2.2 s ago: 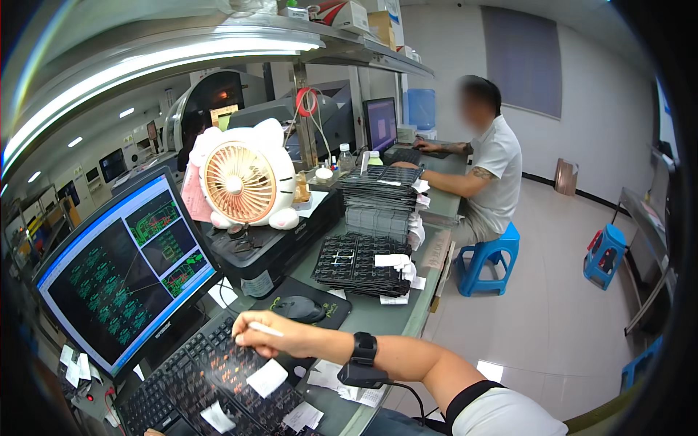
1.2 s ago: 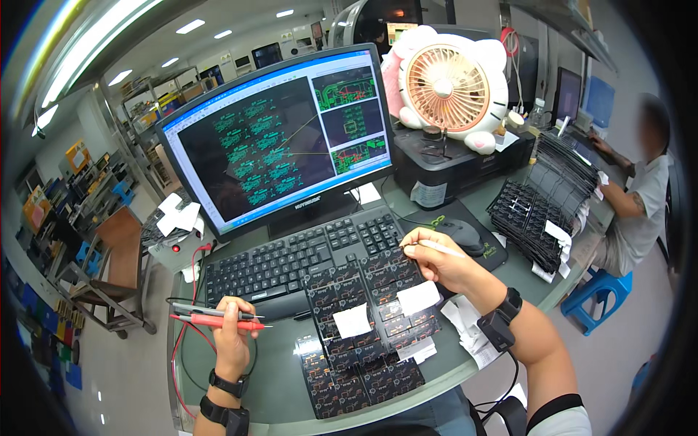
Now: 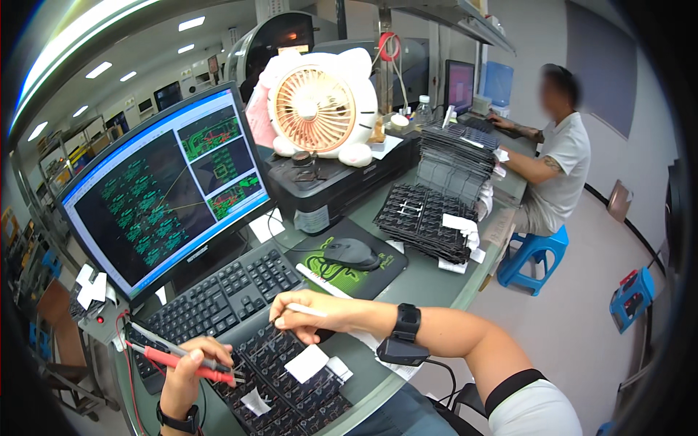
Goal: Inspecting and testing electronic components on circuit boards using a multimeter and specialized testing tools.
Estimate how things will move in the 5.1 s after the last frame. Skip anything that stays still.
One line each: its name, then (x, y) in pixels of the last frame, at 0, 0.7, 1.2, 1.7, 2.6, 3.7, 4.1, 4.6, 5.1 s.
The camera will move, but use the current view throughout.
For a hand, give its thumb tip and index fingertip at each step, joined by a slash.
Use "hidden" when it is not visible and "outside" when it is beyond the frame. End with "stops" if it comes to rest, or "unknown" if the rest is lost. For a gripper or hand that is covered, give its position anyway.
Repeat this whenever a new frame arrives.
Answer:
black circuit board panel with white labels: (273, 373) (271, 357) (271, 367) (271, 371) (257, 379) (262, 363) (260, 366) (261, 382) (241, 383)
red test probe: (185, 365) (189, 367) (191, 368) (196, 369) (200, 368) (174, 353) (168, 356) (201, 362) (200, 360)
gray test probe: (180, 352) (185, 354) (189, 355) (198, 357) (199, 352) (171, 342) (163, 344) (195, 348) (194, 348)
white pen-shaped tool with yellow tip: (306, 311) (286, 321) (474, 406) (464, 415) (311, 327) (320, 307) (323, 305) (317, 318) (326, 283)
left hand: (196, 352)/(227, 363) (214, 354)/(227, 371) (223, 365)/(231, 379) (227, 366)/(236, 380) (231, 361)/(243, 374) (206, 344)/(207, 342) (195, 350)/(196, 344) (224, 355)/(250, 366) (219, 351)/(232, 363)
right hand: (279, 324)/(277, 323) (266, 328)/(261, 319) outside outside (283, 336)/(267, 310) (288, 312)/(282, 305) (288, 312)/(281, 306) (287, 331)/(281, 323) (292, 279)/(295, 286)

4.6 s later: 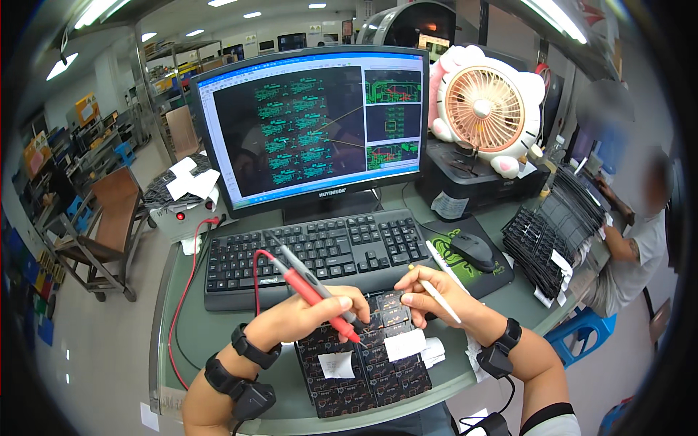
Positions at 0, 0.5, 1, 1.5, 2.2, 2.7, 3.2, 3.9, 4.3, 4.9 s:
black circuit board panel with white labels: (360, 338) (343, 333) stops
gray test probe: (314, 282) (306, 282) (309, 289) (309, 290) (314, 290) (311, 290) (302, 295) (308, 293) stops
white pen-shaped tool with yellow tip: (436, 295) (455, 267) (464, 255) (435, 253) (428, 226) (449, 247) (451, 251) (453, 254) (448, 255) (411, 242)
left hand: (351, 300)/(363, 319) (339, 294)/(338, 310) (342, 305)/(340, 312) stops
right hand: (404, 297)/(397, 288) (427, 251)/(423, 259) (436, 239)/(432, 243) (416, 242)/(414, 240) (414, 223)/(414, 211) (432, 232)/(433, 227) (435, 231)/(430, 233) (436, 234)/(433, 236) (430, 238)/(428, 235) (396, 231)/(394, 228)

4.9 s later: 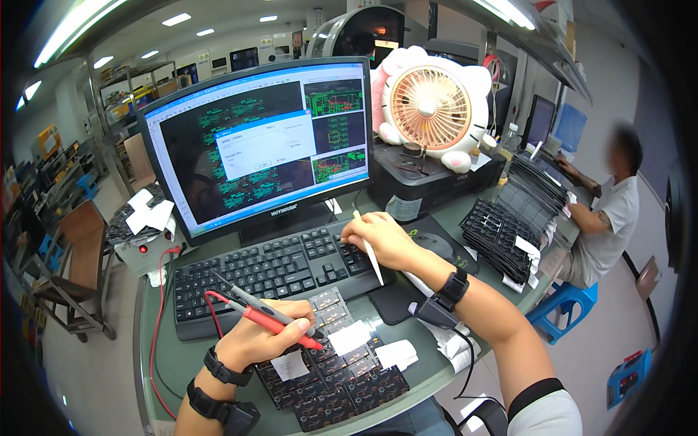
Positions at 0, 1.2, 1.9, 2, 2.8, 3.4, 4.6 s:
black circuit board panel with white labels: (312, 346) (323, 326) (324, 325) (324, 325) (330, 325) (309, 347) (228, 300)
red test probe: (276, 326) hidden hidden hidden (272, 325) (271, 325) (141, 275)
gray test probe: (272, 312) hidden hidden hidden (261, 311) (267, 311) (135, 260)
white pen-shaped tool with yellow tip: (369, 249) (379, 261) (379, 265) (379, 264) (379, 266) (404, 266) (307, 334)
left hand: (305, 323)/(304, 330) (288, 317)/(287, 327) (285, 317)/(287, 327) (286, 318)/(286, 327) (295, 319)/(289, 328) (303, 322)/(302, 328) (125, 244)/(161, 269)
right hand: (352, 239)/(350, 237) (376, 250)/(377, 244) (377, 254)/(378, 248) (376, 254)/(377, 248) (374, 256)/(373, 246) (389, 252)/(387, 250) (279, 318)/(271, 308)

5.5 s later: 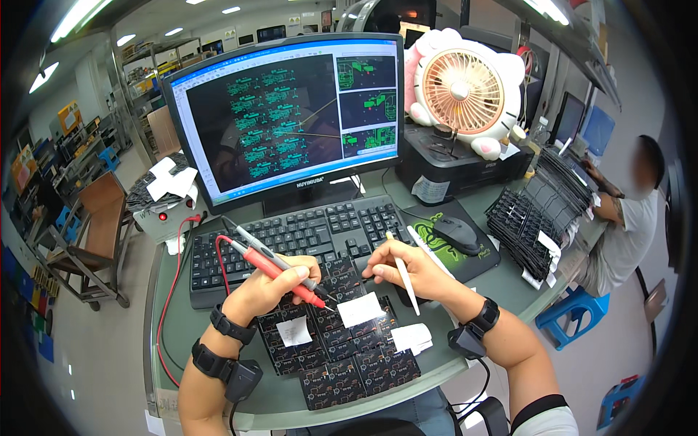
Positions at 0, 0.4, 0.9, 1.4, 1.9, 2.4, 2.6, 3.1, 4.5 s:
black circuit board panel with white labels: (322, 314) (322, 314) (325, 312) (325, 314) (343, 307) (346, 306) (340, 311) (334, 307) (328, 311)
red test probe: (278, 275) (278, 279) (282, 281) (282, 288) (278, 290) (280, 294) (281, 293) (285, 290) (284, 285)
gray test probe: (279, 262) (279, 267) (283, 268) (283, 274) (279, 278) (282, 284) (281, 281) (285, 276) (284, 271)
white pen-shaped tool with yellow tip: (404, 274) (404, 292) (395, 317) (390, 321) (390, 287) (388, 281) (394, 285) (399, 289) (399, 293)
left hand: (308, 269)/(309, 289) (310, 276)/(309, 292) (311, 279)/(310, 295) (314, 285)/(305, 302) (317, 294)/(304, 308) (320, 300)/(304, 313) (321, 305)/(327, 315) (310, 294)/(318, 307) (311, 281)/(312, 303)
right hand: (375, 270)/(372, 265) (372, 288)/(377, 293) (365, 323)/(353, 315) (361, 325)/(353, 316) (366, 280)/(367, 276) (368, 269)/(372, 263) (370, 280)/(377, 271) (373, 296)/(376, 284) (375, 304)/(380, 292)

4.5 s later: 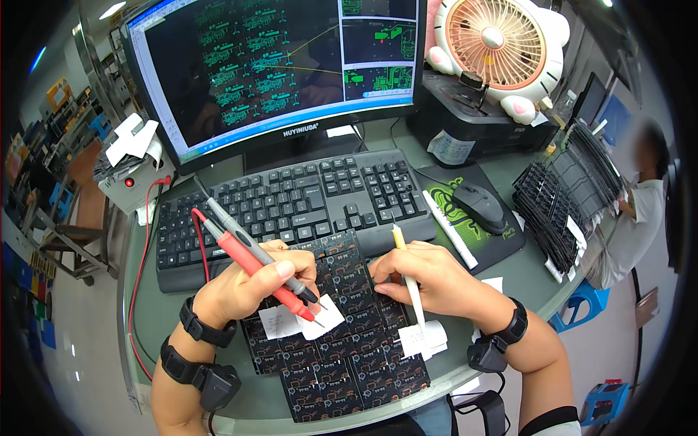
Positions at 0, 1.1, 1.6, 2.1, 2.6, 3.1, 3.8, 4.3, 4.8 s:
black circuit board panel with white labels: (318, 303) (315, 307) (315, 306) (315, 309) (316, 309) (312, 316) (309, 316) (307, 319) (180, 256)
red test probe: (260, 270) (263, 272) (264, 272) (266, 282) (271, 283) (279, 285) (263, 279) (267, 289) (93, 254)
gray test probe: (260, 251) (262, 252) (263, 252) (268, 259) (273, 263) (279, 264) (264, 258) (266, 265) (90, 237)
white pen-shaped tool with yellow tip: (411, 280) (409, 291) (410, 288) (410, 290) (431, 276) outside (463, 236) (463, 229) (424, 234)
left hand: (293, 268)/(298, 291) (298, 267)/(298, 294) (298, 265)/(296, 296) (306, 279)/(294, 305) (306, 285)/(304, 309) (308, 285)/(308, 304) (302, 284)/(304, 301) (305, 290)/(304, 303) (70, 214)/(119, 251)
right hand: (380, 292)/(387, 278) (380, 297)/(386, 283) (381, 297)/(385, 284) (381, 298)/(384, 284) (390, 269)/(400, 262) outside (445, 235)/(453, 220) (450, 235)/(454, 210) (383, 234)/(383, 221)

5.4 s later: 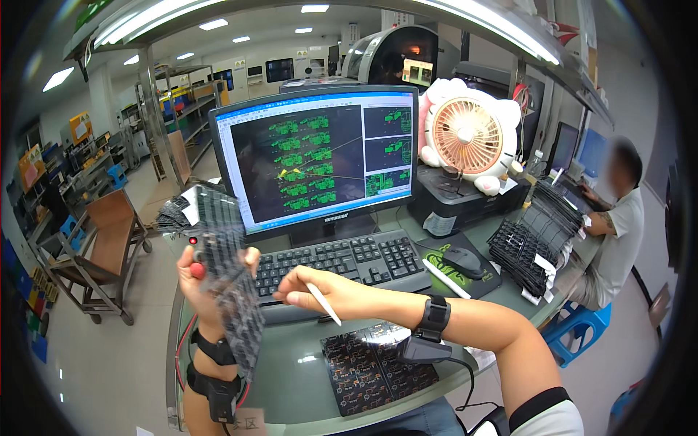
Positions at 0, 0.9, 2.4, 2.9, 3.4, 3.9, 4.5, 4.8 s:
black circuit board panel with white labels: (229, 283) (401, 303) (402, 330) (402, 330) (402, 329) (398, 329) (399, 337) (394, 346)
red test probe: (197, 270) (295, 292) (330, 327) (329, 329) (338, 330) (341, 330) stops
gray test probe: (246, 276) (292, 281) (327, 315) (325, 318) (334, 317) (334, 313) (332, 303) (384, 291)
white pen-shaped tool with yellow tip: (322, 302) (447, 264) (429, 285) (452, 262) (471, 266) (473, 265) (372, 314) (406, 304)
left hand: (182, 244)/(211, 262) (303, 277)/(319, 296) (360, 341)/(353, 328) (355, 340)/(349, 331) (363, 338)/(358, 330) (363, 342)/(359, 333) (366, 342)/(366, 332) (369, 343)/(367, 328)
right hand: (290, 309)/(286, 298) (420, 259)/(420, 258) (409, 293)/(412, 281) (432, 261)/(433, 252) (456, 271)/(459, 254) (458, 270)/(460, 253) (344, 325)/(339, 307) (372, 305)/(381, 299)

